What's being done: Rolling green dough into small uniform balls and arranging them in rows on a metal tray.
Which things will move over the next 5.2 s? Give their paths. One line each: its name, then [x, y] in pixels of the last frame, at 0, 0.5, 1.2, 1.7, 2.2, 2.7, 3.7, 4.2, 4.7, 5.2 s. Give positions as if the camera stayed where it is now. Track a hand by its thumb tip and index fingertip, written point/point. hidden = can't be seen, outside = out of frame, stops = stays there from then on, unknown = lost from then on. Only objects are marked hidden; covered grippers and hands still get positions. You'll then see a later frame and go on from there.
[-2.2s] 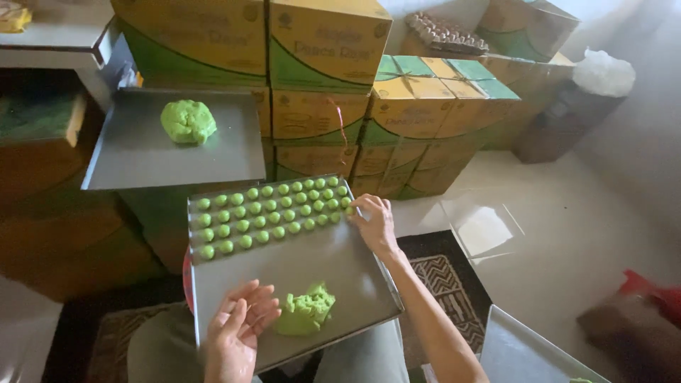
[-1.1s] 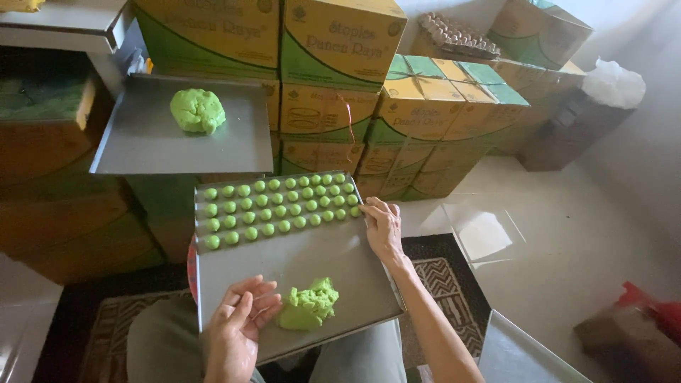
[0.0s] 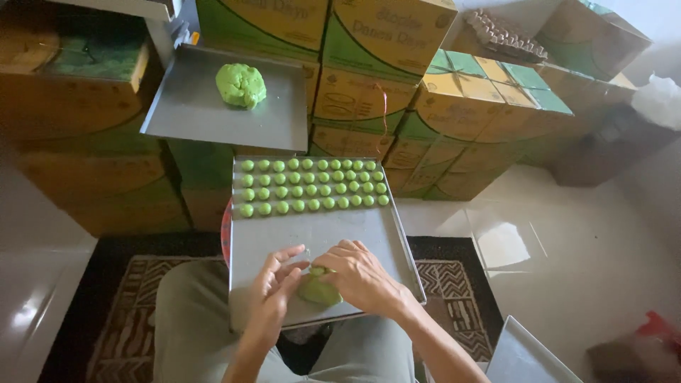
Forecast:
small green dough ball: hidden [332, 251] [311, 262] [314, 269] [325, 268] [307, 267] hidden hidden hidden hidden
left hand: [300, 269]/[302, 250] [304, 273]/[311, 257] [312, 269]/[310, 254] [313, 270]/[322, 262] [305, 267]/[323, 265] [303, 269]/[308, 257] [252, 246]/[300, 220] [269, 251]/[319, 227] [237, 251]/[299, 219] [242, 252]/[288, 221]
right hand: [320, 278]/[313, 266] [334, 256]/[327, 247] [318, 277]/[311, 254] [327, 270]/[311, 260] [333, 265]/[336, 263] [329, 278]/[325, 272] [304, 338]/[283, 288] [299, 354]/[277, 291] [302, 336]/[291, 275] [303, 363]/[270, 316]

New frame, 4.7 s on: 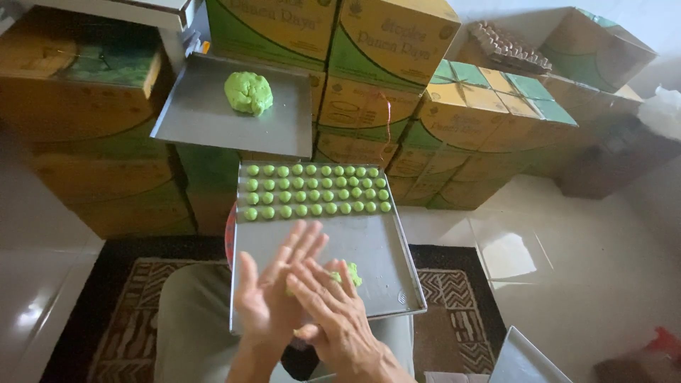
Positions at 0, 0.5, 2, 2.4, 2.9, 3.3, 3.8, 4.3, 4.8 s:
small green dough ball: hidden hidden [298, 296] [317, 279] [317, 273] [319, 261] [319, 265] hidden hidden
left hand: [240, 251]/[301, 221] [245, 253]/[290, 223] [263, 258]/[311, 235] [307, 279]/[330, 260] [308, 269]/[333, 279] [312, 266]/[335, 264] [306, 263]/[330, 266] [258, 248]/[300, 227] [252, 252]/[310, 229]
right hand: [301, 335]/[292, 275] [301, 362]/[271, 315] [300, 299]/[288, 279] [308, 290]/[313, 263] [306, 288]/[313, 261] [317, 266]/[312, 249] [318, 270]/[315, 259] [298, 311]/[275, 283] [300, 299]/[276, 277]

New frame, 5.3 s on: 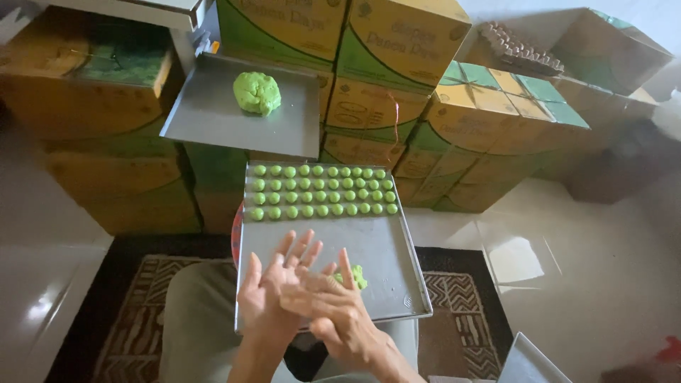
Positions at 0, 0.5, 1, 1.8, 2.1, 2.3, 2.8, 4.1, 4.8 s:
small green dough ball: hidden [308, 273] [297, 271] [286, 273] [282, 252] [277, 223] [250, 228] [256, 230] [256, 230]
left hand: [251, 252]/[293, 229] [298, 271]/[335, 259] [297, 270]/[326, 270] [285, 265]/[306, 272] [266, 261]/[301, 262] [268, 271]/[300, 270] [285, 274]/[303, 274] [291, 277]/[305, 275] [343, 279]/[352, 268]
right hand: [318, 322]/[280, 301] [300, 285]/[308, 256] [294, 297]/[299, 247] [285, 281]/[281, 260] [281, 262]/[280, 242] [281, 233]/[274, 216] [256, 233]/[245, 223] [325, 238]/[317, 236] [357, 281]/[352, 271]

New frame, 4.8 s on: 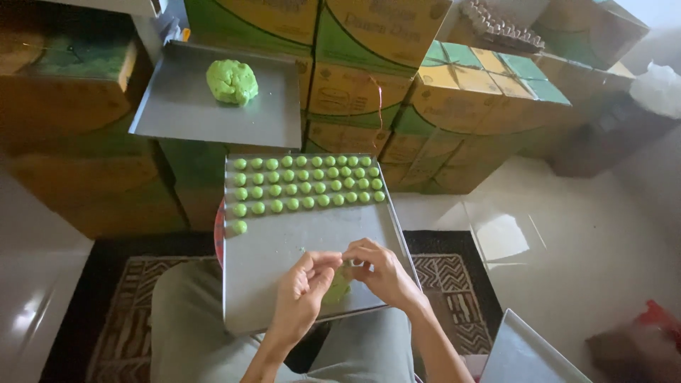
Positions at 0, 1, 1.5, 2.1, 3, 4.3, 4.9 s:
small green dough ball: hidden [344, 261] [345, 259] [348, 257] hidden [329, 275] [304, 272]
left hand: [331, 271]/[340, 260] [327, 273]/[337, 269] [327, 274]/[336, 269] [336, 279]/[335, 256] [321, 268]/[339, 254] [323, 271]/[324, 272] [295, 262]/[302, 252]
right hand: [346, 272]/[341, 263] [352, 257]/[343, 255] [347, 261]/[346, 256] [355, 254]/[352, 248] [322, 273]/[317, 268] [332, 270]/[332, 273] [331, 271]/[323, 269]

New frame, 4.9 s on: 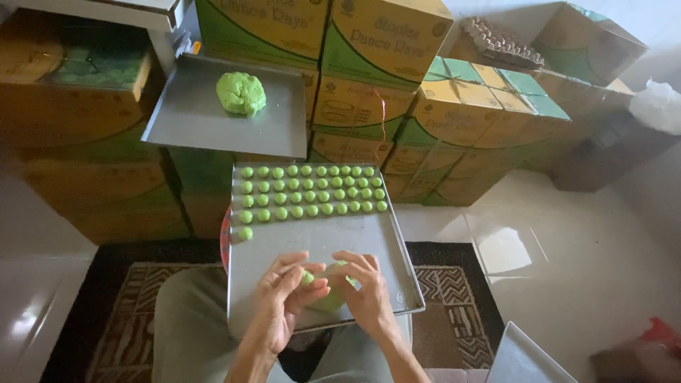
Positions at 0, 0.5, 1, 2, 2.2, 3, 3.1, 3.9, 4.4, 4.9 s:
small green dough ball: [306, 279] [324, 257] hidden hidden hidden hidden [287, 286] [292, 285] [295, 285] [315, 273]
left hand: [299, 268]/[306, 258] [309, 248]/[328, 229] [270, 239]/[316, 215] [258, 246]/[308, 220] [233, 243]/[281, 211] [253, 249]/[304, 219] [233, 247]/[286, 214] [243, 247]/[289, 219] [255, 249]/[301, 222] [309, 273]/[328, 263]
right hand: [333, 278]/[325, 276] [327, 256]/[323, 246] [294, 305]/[284, 248] [292, 348]/[270, 282] [305, 346]/[268, 316] [290, 349]/[267, 286] [299, 320]/[283, 274] [309, 345]/[273, 310] [297, 297]/[292, 265] [304, 287]/[315, 250]

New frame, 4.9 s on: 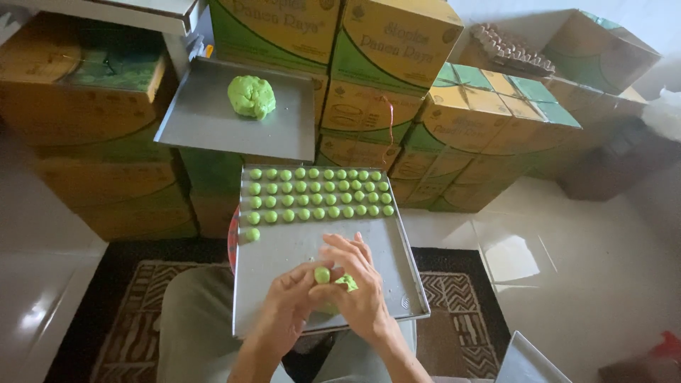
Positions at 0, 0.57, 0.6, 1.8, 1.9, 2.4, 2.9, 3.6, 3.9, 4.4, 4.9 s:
small green dough ball: [321, 274] [316, 278] [316, 277] [302, 261] [304, 240] [267, 232] stops
left hand: [315, 274]/[334, 265] [310, 269]/[339, 278] [304, 267]/[338, 277] [291, 264]/[313, 263] [286, 266]/[311, 253] [296, 276]/[313, 272] [299, 278]/[314, 272] [301, 278]/[314, 272] [320, 282]/[332, 277] [324, 285]/[335, 280] [324, 285]/[336, 281]
right hand: [310, 288]/[322, 251] [308, 292]/[312, 264] [309, 288]/[312, 266] [301, 269]/[303, 252] [309, 245]/[304, 230] [275, 236]/[264, 227] [283, 235]/[266, 223] [349, 282]/[339, 260] [355, 310]/[343, 265] [351, 305]/[355, 256] [363, 278]/[359, 277]

